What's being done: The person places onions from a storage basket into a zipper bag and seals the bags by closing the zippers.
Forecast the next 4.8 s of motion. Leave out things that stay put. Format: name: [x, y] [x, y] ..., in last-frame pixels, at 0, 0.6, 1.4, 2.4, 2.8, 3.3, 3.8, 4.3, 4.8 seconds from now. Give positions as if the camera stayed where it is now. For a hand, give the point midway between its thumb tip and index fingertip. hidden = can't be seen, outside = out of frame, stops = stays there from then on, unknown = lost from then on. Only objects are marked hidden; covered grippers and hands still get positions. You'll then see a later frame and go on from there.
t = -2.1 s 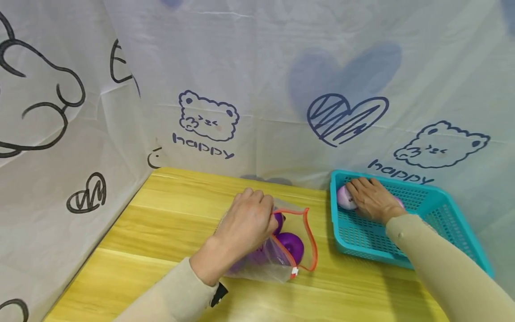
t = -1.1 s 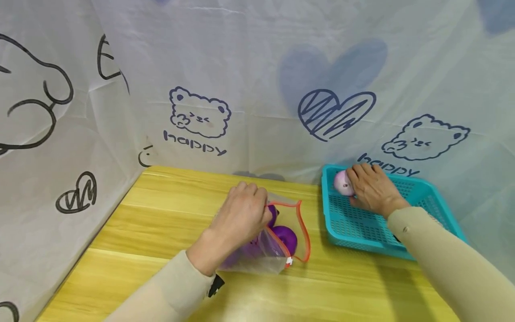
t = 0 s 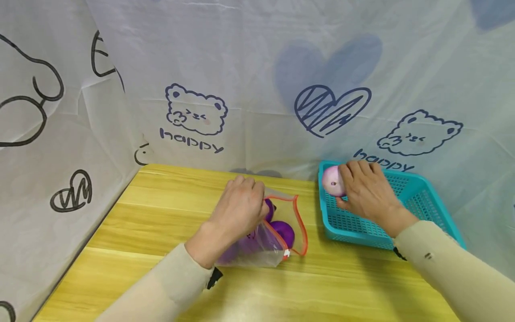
pale purple onion: [335, 181] [317, 194] [278, 217] [244, 234] [247, 245] [258, 250] [254, 249] [259, 252] [259, 251]
left hand: [257, 200] [255, 198] [260, 194] [248, 186] [249, 188] [258, 194] [252, 190] [258, 197] [259, 197]
right hand: [335, 183] [318, 193] [272, 214] [292, 212] [291, 203] [298, 202] stops

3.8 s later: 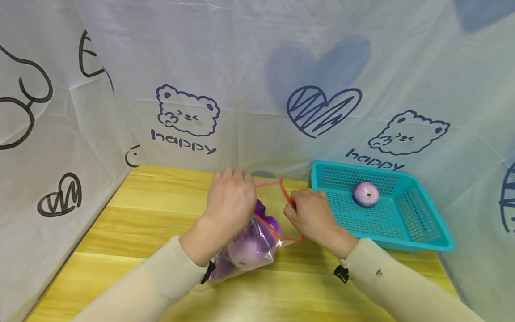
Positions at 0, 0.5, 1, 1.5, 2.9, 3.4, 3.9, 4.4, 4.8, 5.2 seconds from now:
pale purple onion: [366, 194] [366, 194] [366, 194] [366, 194] [364, 194] [363, 195] [362, 194] [359, 189] [356, 183] [354, 179]
right hand: [290, 206] [292, 204] [294, 203] [319, 190] [361, 189] [362, 190] [360, 189] [354, 188] [351, 185] [350, 181]

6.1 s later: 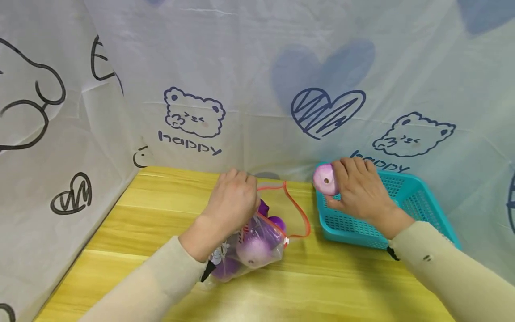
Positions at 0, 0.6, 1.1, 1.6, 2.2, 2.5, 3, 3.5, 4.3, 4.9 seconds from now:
clear zipper bag with red seal: [256, 234] [252, 238] [249, 238] [250, 234] [256, 227] [253, 227] [251, 228] [248, 227] [254, 235] [255, 240]
pale purple onion: [253, 250] [251, 252] [245, 252] [242, 252] [261, 252] [260, 251] [258, 251] [231, 243] [249, 252] [250, 258]
pale purple onion: [327, 179] [275, 205] [260, 226] [266, 222] [273, 218] [270, 216] [266, 216] [259, 211] [260, 220] [262, 222]
left hand: [251, 191] [253, 188] [252, 187] [243, 187] [244, 181] [250, 157] [246, 167] [221, 173] [207, 209] [208, 213]
right hand: [325, 180] [274, 204] [265, 210] [295, 214] [279, 188] [275, 189] [285, 193] [301, 221] [300, 216] [303, 222]

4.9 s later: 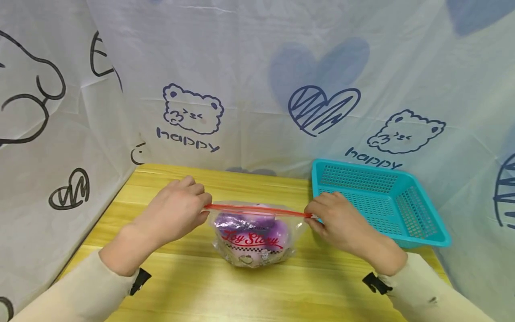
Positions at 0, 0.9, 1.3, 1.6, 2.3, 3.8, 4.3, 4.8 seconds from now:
right hand: [301, 216] [302, 212] [311, 211] [318, 213] [306, 218] [301, 223] stops

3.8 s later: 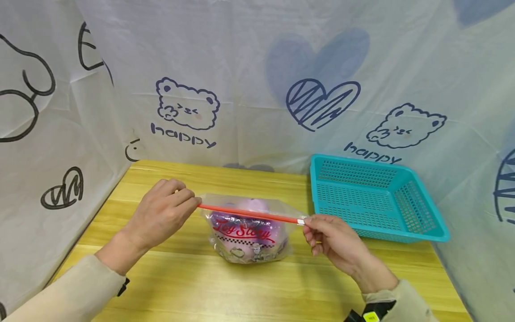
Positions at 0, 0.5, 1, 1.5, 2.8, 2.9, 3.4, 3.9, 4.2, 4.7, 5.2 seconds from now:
left hand: [200, 199] [199, 201] [201, 197] [280, 234] [297, 224] [295, 223] [293, 220] [294, 219] [294, 220] [293, 215] [286, 208]
right hand: [299, 221] [300, 219] [300, 219] [300, 219] [303, 227] [304, 226] [299, 220] [302, 220] [301, 218] [301, 215] [305, 210]

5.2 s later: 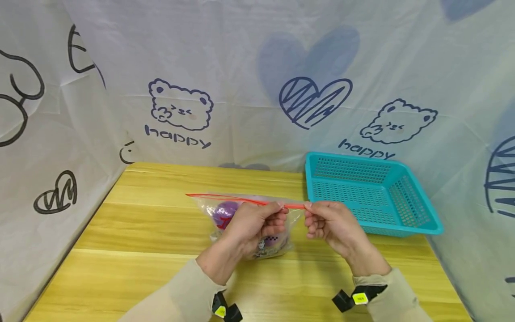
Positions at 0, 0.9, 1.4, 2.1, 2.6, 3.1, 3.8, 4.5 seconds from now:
left hand: [281, 205] [278, 204] [278, 204] [271, 200] [264, 198] [256, 197] [246, 195] [237, 194]

